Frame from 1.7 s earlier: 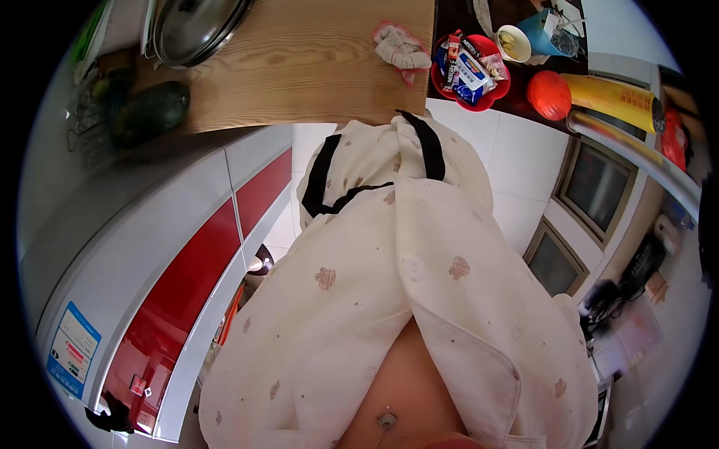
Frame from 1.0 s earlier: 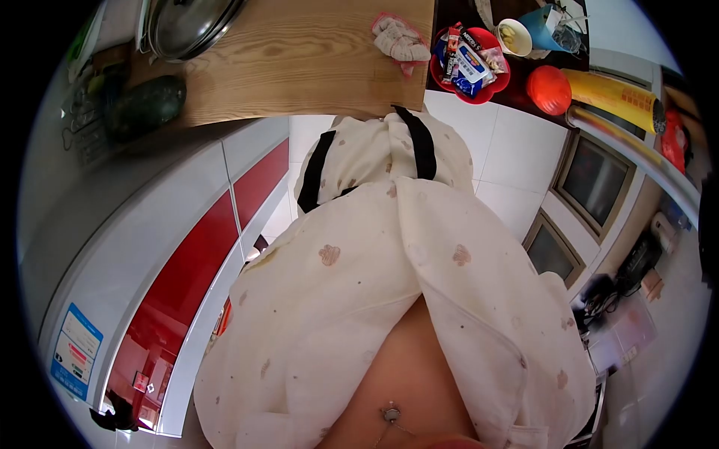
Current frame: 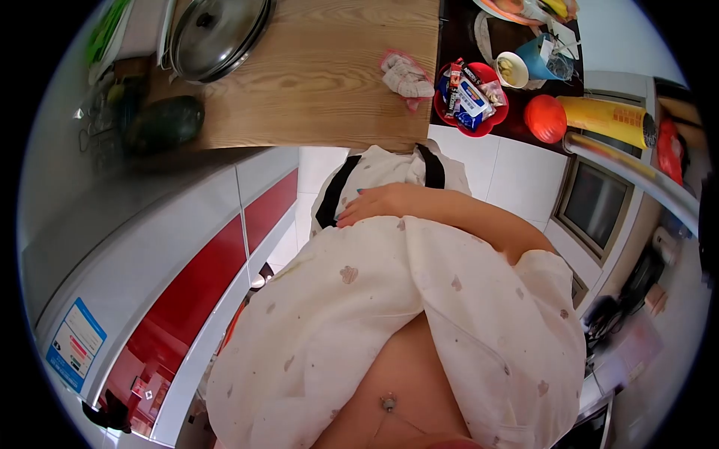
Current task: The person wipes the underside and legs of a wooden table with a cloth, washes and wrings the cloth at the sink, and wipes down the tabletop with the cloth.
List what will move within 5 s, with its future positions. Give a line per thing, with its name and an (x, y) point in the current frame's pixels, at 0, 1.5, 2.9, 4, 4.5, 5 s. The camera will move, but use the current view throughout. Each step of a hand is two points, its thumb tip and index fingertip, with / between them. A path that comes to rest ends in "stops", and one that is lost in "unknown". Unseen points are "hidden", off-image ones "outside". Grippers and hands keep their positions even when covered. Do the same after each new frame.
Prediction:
left hand: (319, 208)/(319, 206) (342, 182)/(343, 178) (348, 241)/(342, 232) (407, 229)/(398, 231) (367, 213)/(358, 224) (327, 241)/(323, 235)
right hand: (369, 227)/(345, 224) (378, 211)/(370, 208) (456, 212)/(459, 199) (498, 288)/(503, 284) (464, 249)/(466, 245) (450, 228)/(441, 223)

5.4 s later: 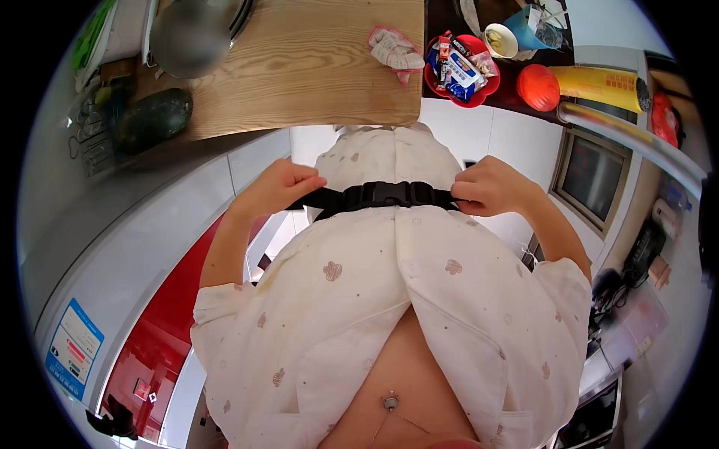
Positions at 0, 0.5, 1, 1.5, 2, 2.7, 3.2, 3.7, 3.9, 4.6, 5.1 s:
pink and white cloth: (395, 52) (395, 52) (382, 47) (329, 85) (374, 81) (362, 18) (377, 99) (346, 92) (306, 103) (380, 103) (294, 102)
left hand: (317, 181)/(307, 196) (287, 149)/(288, 139) (291, 134)/(289, 121) (278, 146)/(280, 132) (286, 118)/(286, 95) (297, 114)/(294, 82) (296, 120)/(296, 84) (289, 113)/(293, 83) (275, 105)/(279, 85) (277, 114)/(277, 89) (271, 115)/(269, 97)
right hand: (460, 200)/(467, 197) (471, 132)/(468, 123) (381, 72)/(379, 41) (332, 109)/(312, 88) (383, 101)/(366, 78) (350, 40)/(346, 21) (380, 125)/(364, 103) (333, 117)/(324, 97) (298, 125)/(278, 113) (373, 130)/(355, 107) (306, 124)/(289, 112)

